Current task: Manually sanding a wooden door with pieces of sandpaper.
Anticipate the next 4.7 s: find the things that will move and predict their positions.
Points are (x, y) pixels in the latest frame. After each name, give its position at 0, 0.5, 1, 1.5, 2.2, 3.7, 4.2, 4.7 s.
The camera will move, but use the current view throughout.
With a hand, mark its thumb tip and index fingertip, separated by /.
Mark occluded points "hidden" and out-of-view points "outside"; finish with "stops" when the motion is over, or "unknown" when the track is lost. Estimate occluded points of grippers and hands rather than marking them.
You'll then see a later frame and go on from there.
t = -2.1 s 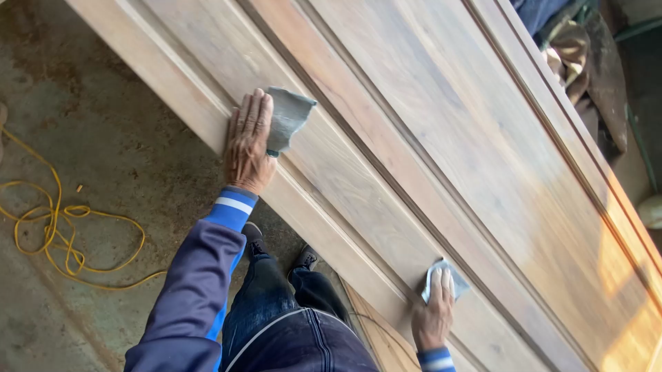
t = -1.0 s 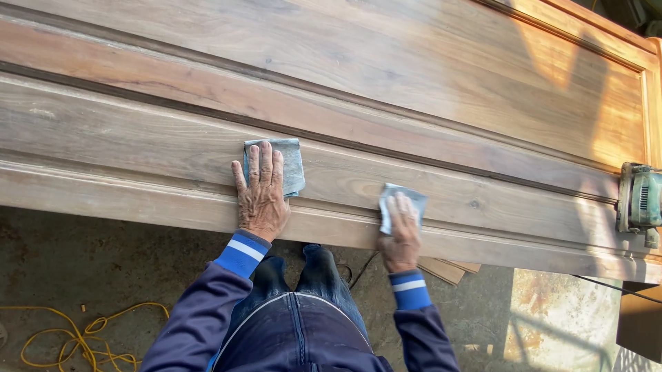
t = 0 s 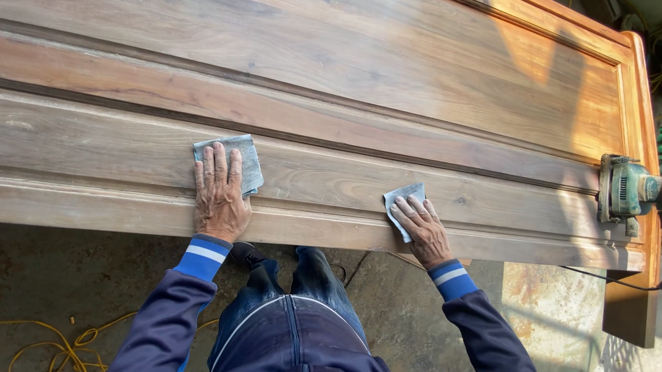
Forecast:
folded grey sandpaper: (228, 165) (220, 168) (179, 160) (205, 169) (200, 160) (253, 193) (71, 148) (194, 140)
folded light blue-grey sandpaper: (407, 211) (398, 202) (369, 177) (468, 201) (473, 196) (376, 192) (354, 179) (332, 165)
left hand: (239, 190)/(234, 150) (243, 186)/(217, 154) (220, 167)/(172, 148) (253, 182)/(224, 153) (236, 164)/(190, 146) (285, 198)/(249, 175) (117, 151)/(58, 132) (196, 165)/(177, 119)
right hand: (401, 231)/(390, 208) (400, 222)/(380, 208) (388, 192)/(365, 179) (460, 215)/(459, 200) (463, 210)/(464, 196) (375, 206)/(362, 193) unknown

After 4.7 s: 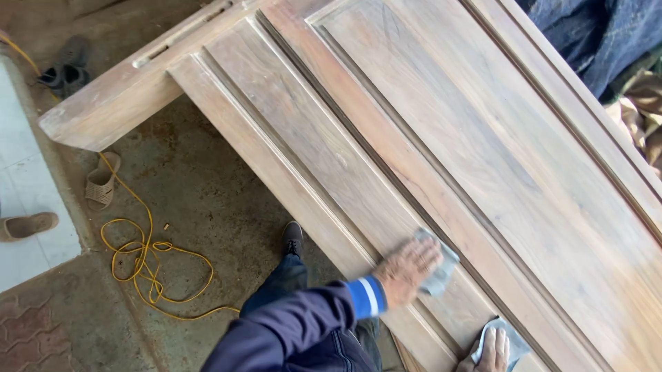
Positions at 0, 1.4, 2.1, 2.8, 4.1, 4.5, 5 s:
folded grey sandpaper: (431, 261) (228, 48) (225, 38) (267, 72) (198, 87) (233, 66) (235, 69)
folded light blue-grey sandpaper: (501, 344) (379, 230) (351, 175) (420, 294) (343, 134) (321, 100) (406, 211)
left hand: (416, 275)/(433, 241) (247, 71)/(231, 36) (242, 72)/(234, 31) (285, 115)/(279, 62) (198, 113)/(207, 72) (236, 100)/(245, 56) (237, 110)/(249, 61)
right hand: (482, 353)/(494, 337) (366, 245)/(369, 213) (325, 193)/(345, 156) (392, 291)/(418, 278) (332, 153)/(333, 122) (305, 121)/(321, 93) (364, 196)/(385, 179)

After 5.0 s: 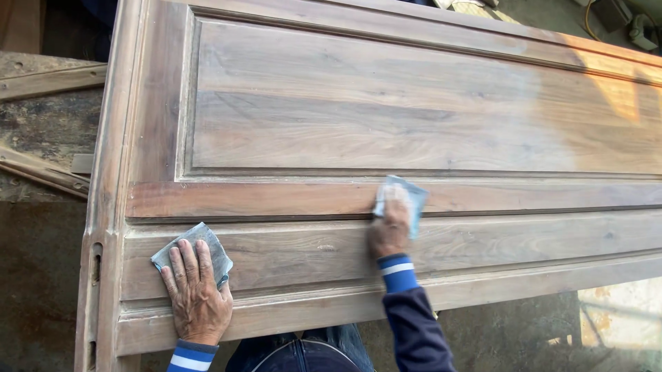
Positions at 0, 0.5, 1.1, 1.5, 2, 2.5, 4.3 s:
folded grey sandpaper: (193, 258) (183, 242) (217, 234) (264, 233) (193, 218) (244, 217) (214, 230)
folded light blue-grey sandpaper: (400, 206) (471, 214) (460, 207) (458, 201) (462, 196) (463, 199) (464, 207)
left hand: (229, 279)/(199, 242) (193, 258)/(190, 226) (225, 241)/(227, 224) (258, 242)/(260, 226) (187, 231)/(190, 219) (248, 231)/(232, 227) (205, 243)/(198, 229)
right hand: (364, 223)/(364, 197) (456, 228)/(454, 210) (449, 223)/(448, 210) (450, 220)/(447, 202) (457, 215)/(455, 201) (469, 200)/(467, 180) (457, 220)/(455, 208)

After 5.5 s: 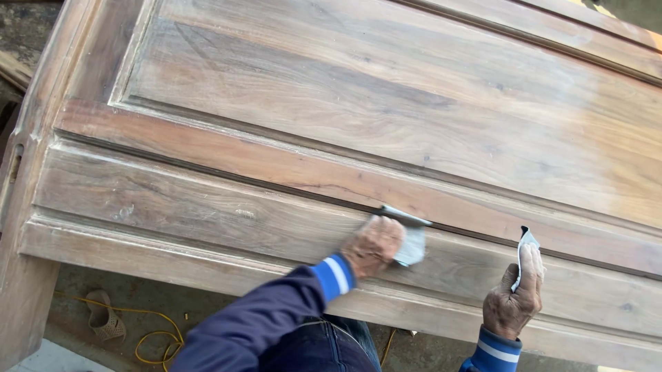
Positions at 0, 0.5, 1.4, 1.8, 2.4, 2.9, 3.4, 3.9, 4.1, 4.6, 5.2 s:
folded grey sandpaper: (403, 235) (348, 207) (127, 193) (113, 210) (118, 205) (119, 207) (117, 205) (126, 205) (120, 212) (120, 207) (114, 196)
folded light blue-grey sandpaper: (528, 258) (521, 241) (165, 130) (182, 143) (148, 126) (105, 83) (115, 97) (113, 100) (108, 144) (125, 82) (94, 51)
left hand: (390, 236)/(389, 223) (348, 209)/(347, 201) (130, 212)/(131, 183) (118, 228)/(117, 195) (124, 228)/(123, 193) (125, 227)/(124, 194) (122, 226)/(125, 194) (133, 229)/(134, 196) (132, 227)/(130, 194) (123, 229)/(127, 196) (126, 212)/(117, 177)
right hand: (515, 265)/(525, 245) (513, 249)/(521, 229) (178, 157)/(144, 140) (193, 159)/(155, 152) (161, 152)/(127, 145) (128, 120)/(92, 115) (116, 115)/(90, 89) (103, 122)/(98, 99) (103, 148)/(88, 123) (137, 114)/(100, 99) (113, 93)/(83, 85)

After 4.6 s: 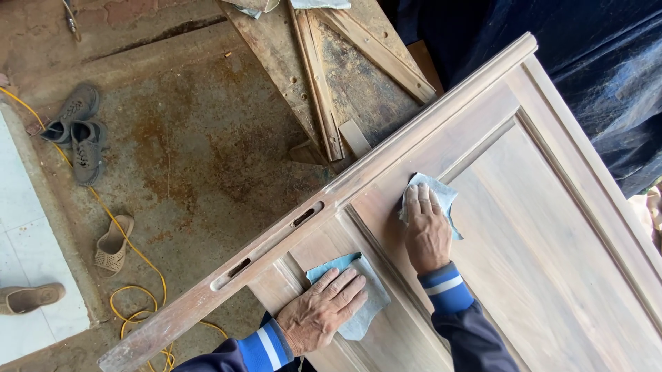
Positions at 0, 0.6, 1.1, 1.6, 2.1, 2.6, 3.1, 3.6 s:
folded grey sandpaper: (349, 295) (351, 281) (381, 204) (408, 194) (388, 212) (393, 213) (383, 196) (426, 272)
folded light blue-grey sandpaper: (430, 205) (446, 182) (462, 293) (470, 295) (466, 296) (467, 297) (468, 296) (488, 310)
left hand: (343, 319)/(363, 291) (352, 303)/(368, 271) (390, 221)/(395, 189) (403, 203)/(404, 187) (383, 225)/(389, 207) (391, 218)/(400, 192) (384, 211)/(384, 186) (423, 271)/(424, 252)
right hand: (408, 223)/(398, 195) (421, 210)/(409, 191) (455, 312)/(448, 278) (458, 311)/(457, 279) (454, 317)/(452, 282) (455, 314)/(455, 283) (456, 316)/(457, 283) (473, 335)/(479, 302)

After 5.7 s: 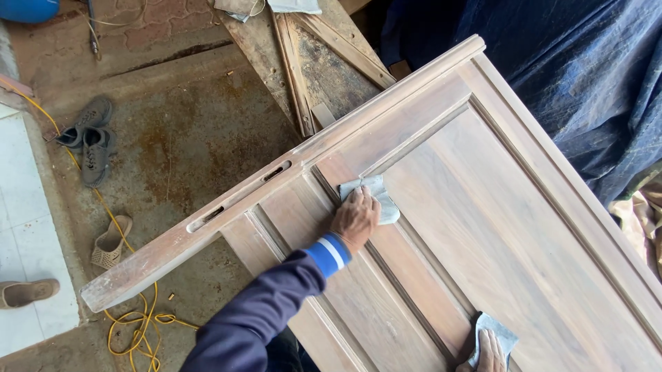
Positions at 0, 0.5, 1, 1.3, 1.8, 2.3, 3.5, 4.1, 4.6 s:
folded grey sandpaper: (369, 200) (340, 172) (352, 200) (348, 164) (374, 196) (360, 161) (355, 161) (350, 174) (320, 277)
folded light blue-grey sandpaper: hidden hidden (489, 340) (487, 340) (492, 336) (490, 341) (491, 340) (491, 345) (359, 212)
left hand: (362, 207)/(365, 188) (333, 185)/(338, 167) (345, 211)/(351, 193) (355, 174)/(350, 164) (371, 199)/(369, 192) (360, 168)/(359, 162) (351, 165)/(349, 157) (351, 182)/(352, 173) (313, 285)/(322, 274)

